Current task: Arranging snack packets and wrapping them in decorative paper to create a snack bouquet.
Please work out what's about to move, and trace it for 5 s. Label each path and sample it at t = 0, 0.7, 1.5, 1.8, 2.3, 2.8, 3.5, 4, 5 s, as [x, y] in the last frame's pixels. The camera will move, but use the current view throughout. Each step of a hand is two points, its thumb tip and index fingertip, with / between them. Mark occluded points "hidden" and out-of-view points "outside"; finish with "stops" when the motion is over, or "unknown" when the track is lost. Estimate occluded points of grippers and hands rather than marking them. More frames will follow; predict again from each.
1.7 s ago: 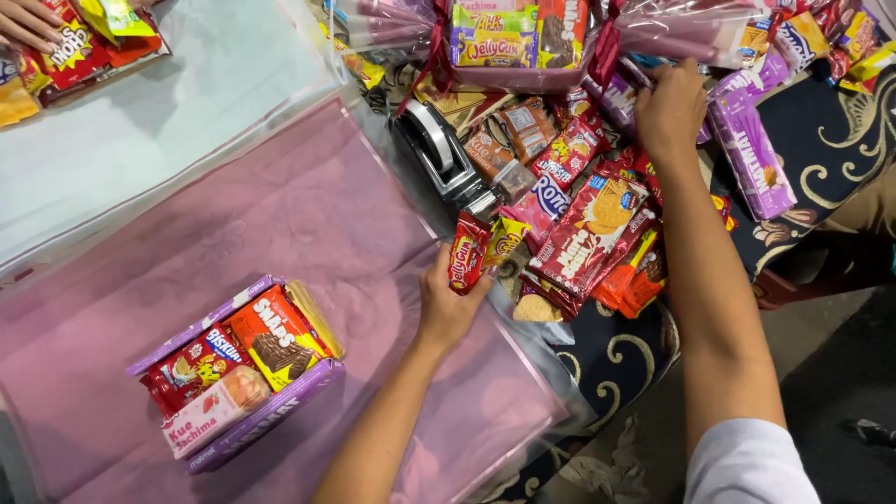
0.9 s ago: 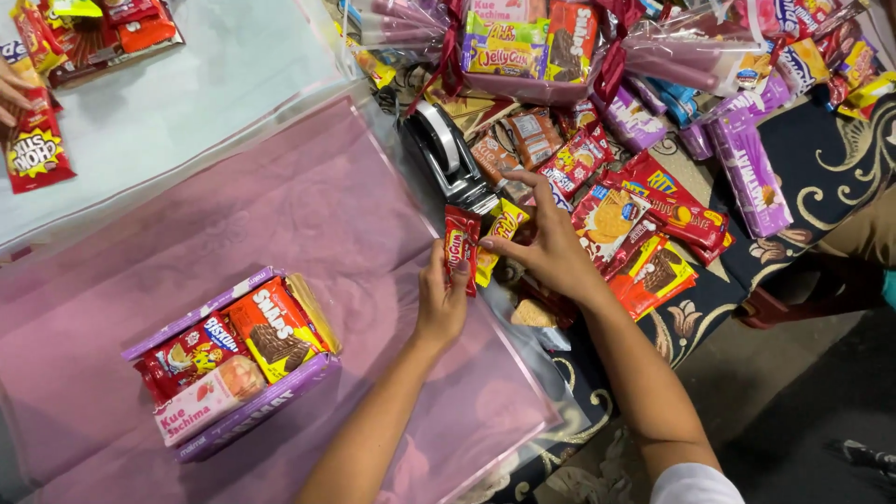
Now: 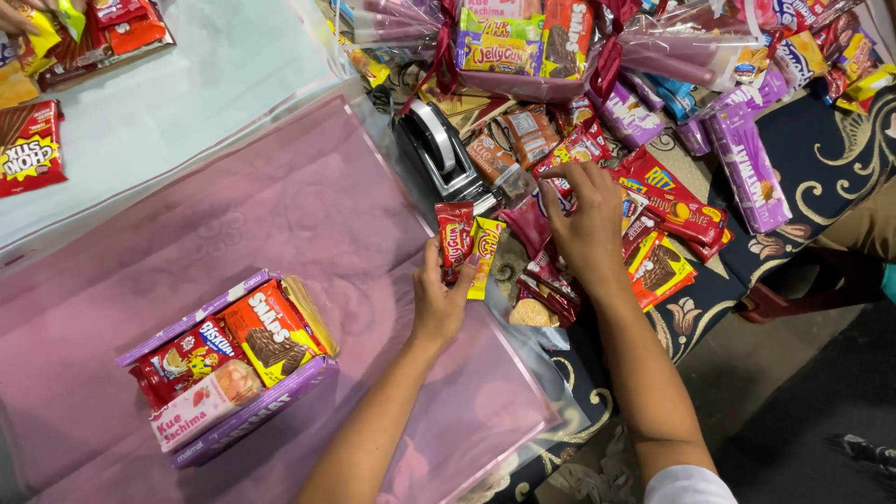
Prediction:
red JellyGum packet: [455, 241] [454, 239] [453, 237] [453, 238] [446, 251] [461, 259] [561, 132] [595, 44] [542, 6]
yellow snack bar packet: [483, 258] [482, 256] [479, 256] [481, 255] [477, 265] [501, 274] [600, 152] [630, 52] [579, 8]
red Biskuat packet: [577, 154] [577, 154] [571, 151] [585, 148] [597, 155] [624, 159] [533, 208] [428, 264] [428, 264]
left hand: [477, 259]/[459, 243] [470, 255]/[457, 243] [469, 254]/[456, 243] [468, 255]/[456, 244] [466, 264]/[452, 256] [493, 278]/[472, 255] [598, 151]/[555, 141] [621, 83]/[594, 61] [573, 22]/[514, 29]
right hand: [542, 185]/[543, 178] [521, 210]/[536, 159] [585, 173]/[566, 156] [585, 195]/[552, 153] [583, 191]/[559, 157] [585, 181]/[579, 170] [620, 157]/[608, 152] [649, 38]/[643, 36] outside

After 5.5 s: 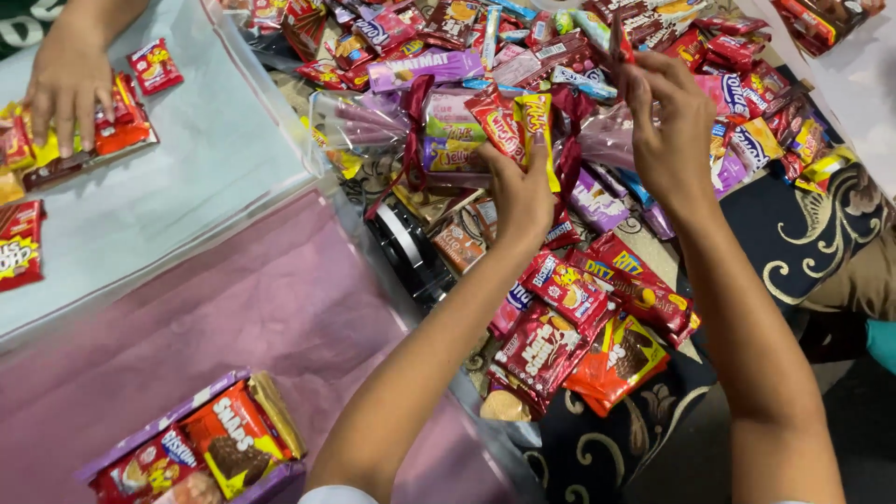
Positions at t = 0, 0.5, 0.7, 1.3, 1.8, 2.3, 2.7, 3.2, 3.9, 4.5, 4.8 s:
red JellyGum packet: [500, 126] [274, 359] [170, 443] outside outside [56, 496] outside [83, 499] [114, 490] [108, 500] [122, 483]
yellow snack bar packet: [538, 136] [257, 407] outside outside outside outside outside outside stops
red JellyGum packet: [619, 49] [307, 343] [196, 424] [166, 437] [187, 469] [163, 481] [229, 460] [172, 479] [223, 444] [138, 492] [142, 496]
left hand: [536, 137]/[475, 144] [326, 357]/[308, 351] [219, 443]/[211, 444] outside outside outside outside outside outside outside outside/[98, 494]
right hand: [630, 76]/[611, 84] [311, 394]/[303, 362] [198, 487]/[213, 387] [182, 471]/[154, 416] [193, 496]/[172, 452] outside/[115, 461] outside/[159, 482] [148, 503]/[147, 474] [231, 469]/[214, 432] outside/[130, 486] outside/[142, 488]

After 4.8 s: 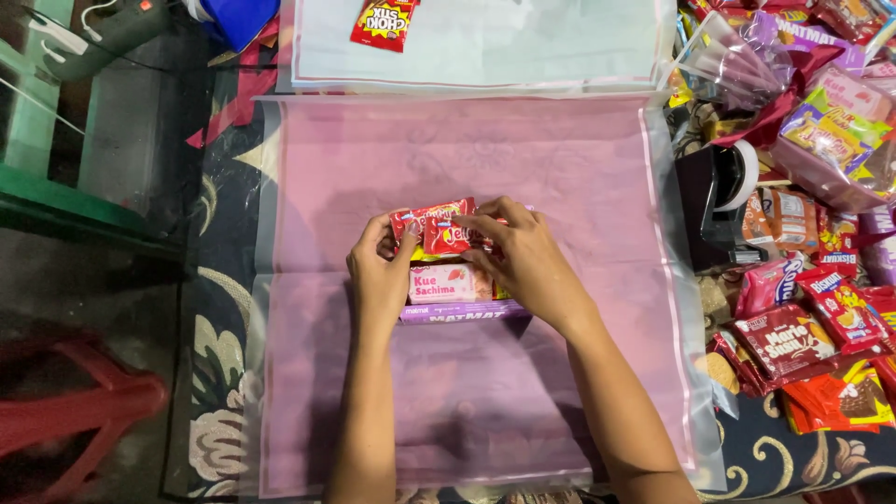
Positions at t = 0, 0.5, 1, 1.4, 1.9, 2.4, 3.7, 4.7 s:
red JellyGum packet: [428, 220] [432, 216] [431, 215] [441, 225] [445, 230] [441, 226] [445, 226] [449, 230]
yellow snack bar packet: [437, 255] [437, 255] [436, 252] [510, 209] [602, 202] [602, 202] [602, 202] [595, 221]
red JellyGum packet: [461, 234] [454, 240] [453, 243] [533, 209] [534, 215] [443, 246] [448, 249] [455, 251]
left hand: [412, 229]/[406, 217] [404, 232]/[403, 217] [398, 225]/[392, 210] [410, 227]/[405, 212] [412, 235]/[403, 216] [404, 237]/[403, 215] [413, 237]/[409, 228] [462, 252]/[467, 241]
right hand: [467, 258]/[462, 228] [467, 264]/[460, 227] [470, 264]/[463, 235] [539, 239]/[529, 194] [534, 242]/[529, 197] [461, 255]/[450, 243] [485, 247]/[478, 237] [600, 228]/[601, 213]

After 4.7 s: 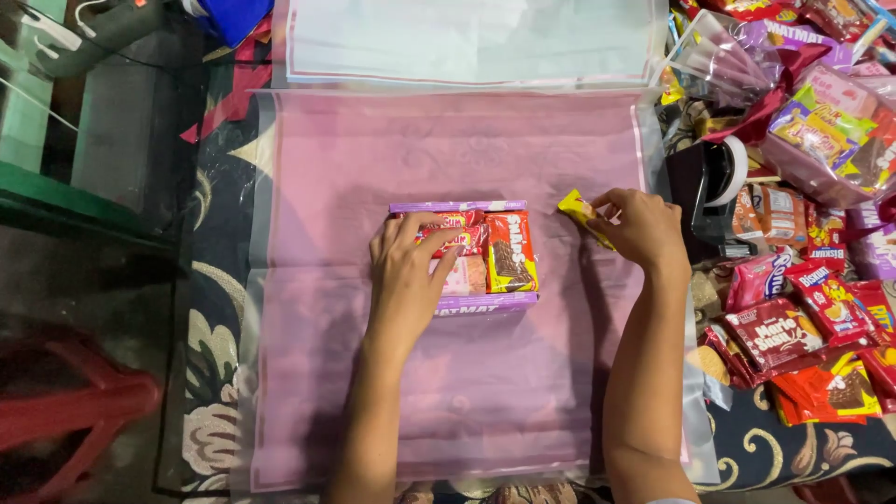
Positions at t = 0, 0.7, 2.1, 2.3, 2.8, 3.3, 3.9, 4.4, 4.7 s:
yellow snack bar packet: [588, 218] [836, 266] stops
strip of clear tape: hidden hidden [722, 245] [742, 249] [769, 337] [750, 367] [615, 309] [501, 261] [478, 235]
left hand: [455, 247]/[460, 236] [460, 254]/[454, 230] [710, 268]/[729, 275] [734, 272]/[745, 282] [749, 239]/[738, 278] [731, 278]/[718, 271] [634, 194]/[623, 198] [402, 199]/[393, 189] [373, 224]/[366, 221]
right hand: [592, 225]/[593, 209] [690, 209]/[708, 171] [734, 222]/[717, 233] [755, 224]/[740, 238] [877, 446]/[807, 447] outside/[789, 452] [604, 427]/[590, 428] [597, 323]/[588, 281] [582, 241]/[579, 242]

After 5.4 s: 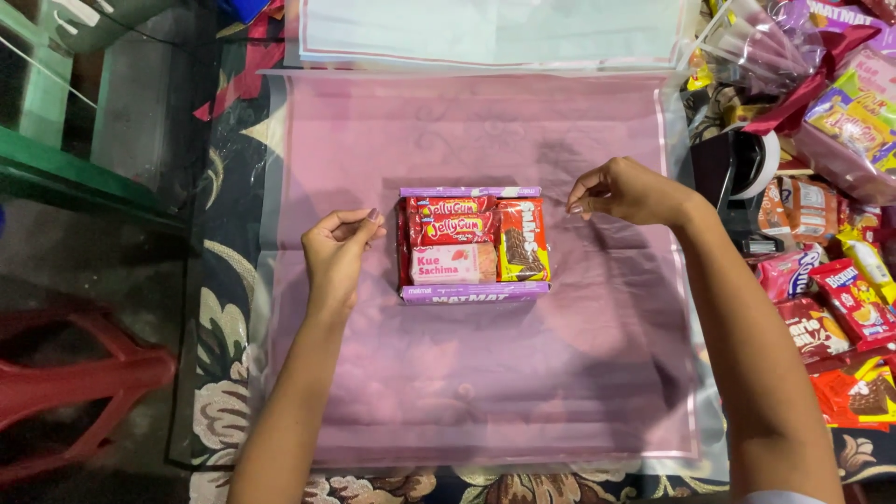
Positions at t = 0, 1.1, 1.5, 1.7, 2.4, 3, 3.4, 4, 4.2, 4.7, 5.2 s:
strip of clear tape: hidden hidden hidden hidden hidden hidden hidden hidden hidden [760, 231] [780, 298]
left hand: [380, 214]/[372, 214] [388, 232]/[390, 223] [393, 236]/[394, 228] [393, 233]/[391, 228] [383, 243]/[396, 228] [383, 259]/[398, 238] [384, 262]/[401, 237] [524, 258]/[546, 229] [644, 285]/[672, 265] [737, 292]/[751, 286] [770, 240]/[762, 268]
right hand: [575, 213]/[572, 212] [553, 224]/[554, 222] [548, 221]/[554, 214] [551, 222]/[549, 210] [573, 253]/[539, 229] [566, 264]/[540, 228] [563, 268]/[544, 228] [661, 248]/[641, 226] [735, 244]/[716, 229] [773, 219]/[763, 232] [807, 347]/[790, 367]

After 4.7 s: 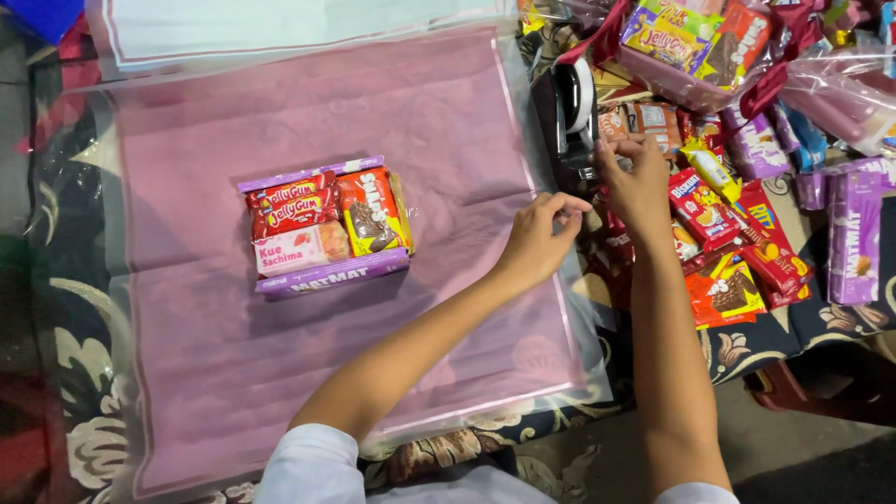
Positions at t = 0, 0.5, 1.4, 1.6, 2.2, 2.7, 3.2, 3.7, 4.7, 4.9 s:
strip of clear tape: [592, 157] [607, 216] [629, 287] [608, 292] [486, 266] [322, 246] stops
left hand: [577, 220]/[587, 210] [582, 161]/[594, 192] [601, 187]/[597, 197] [599, 194]/[594, 198] [382, 160]/[375, 144] [182, 247]/[186, 243] [213, 265]/[215, 264] [243, 269]/[240, 259] [246, 271]/[240, 270] [248, 275]/[225, 265]
right hand: [598, 142]/[596, 157] [635, 257]/[629, 279] [781, 424]/[675, 414] [718, 394]/[626, 386] [605, 364]/[587, 376] [444, 236]/[448, 249] [422, 216]/[418, 211] [407, 231]/[404, 227] [412, 245]/[408, 233] [407, 247]/[401, 239]

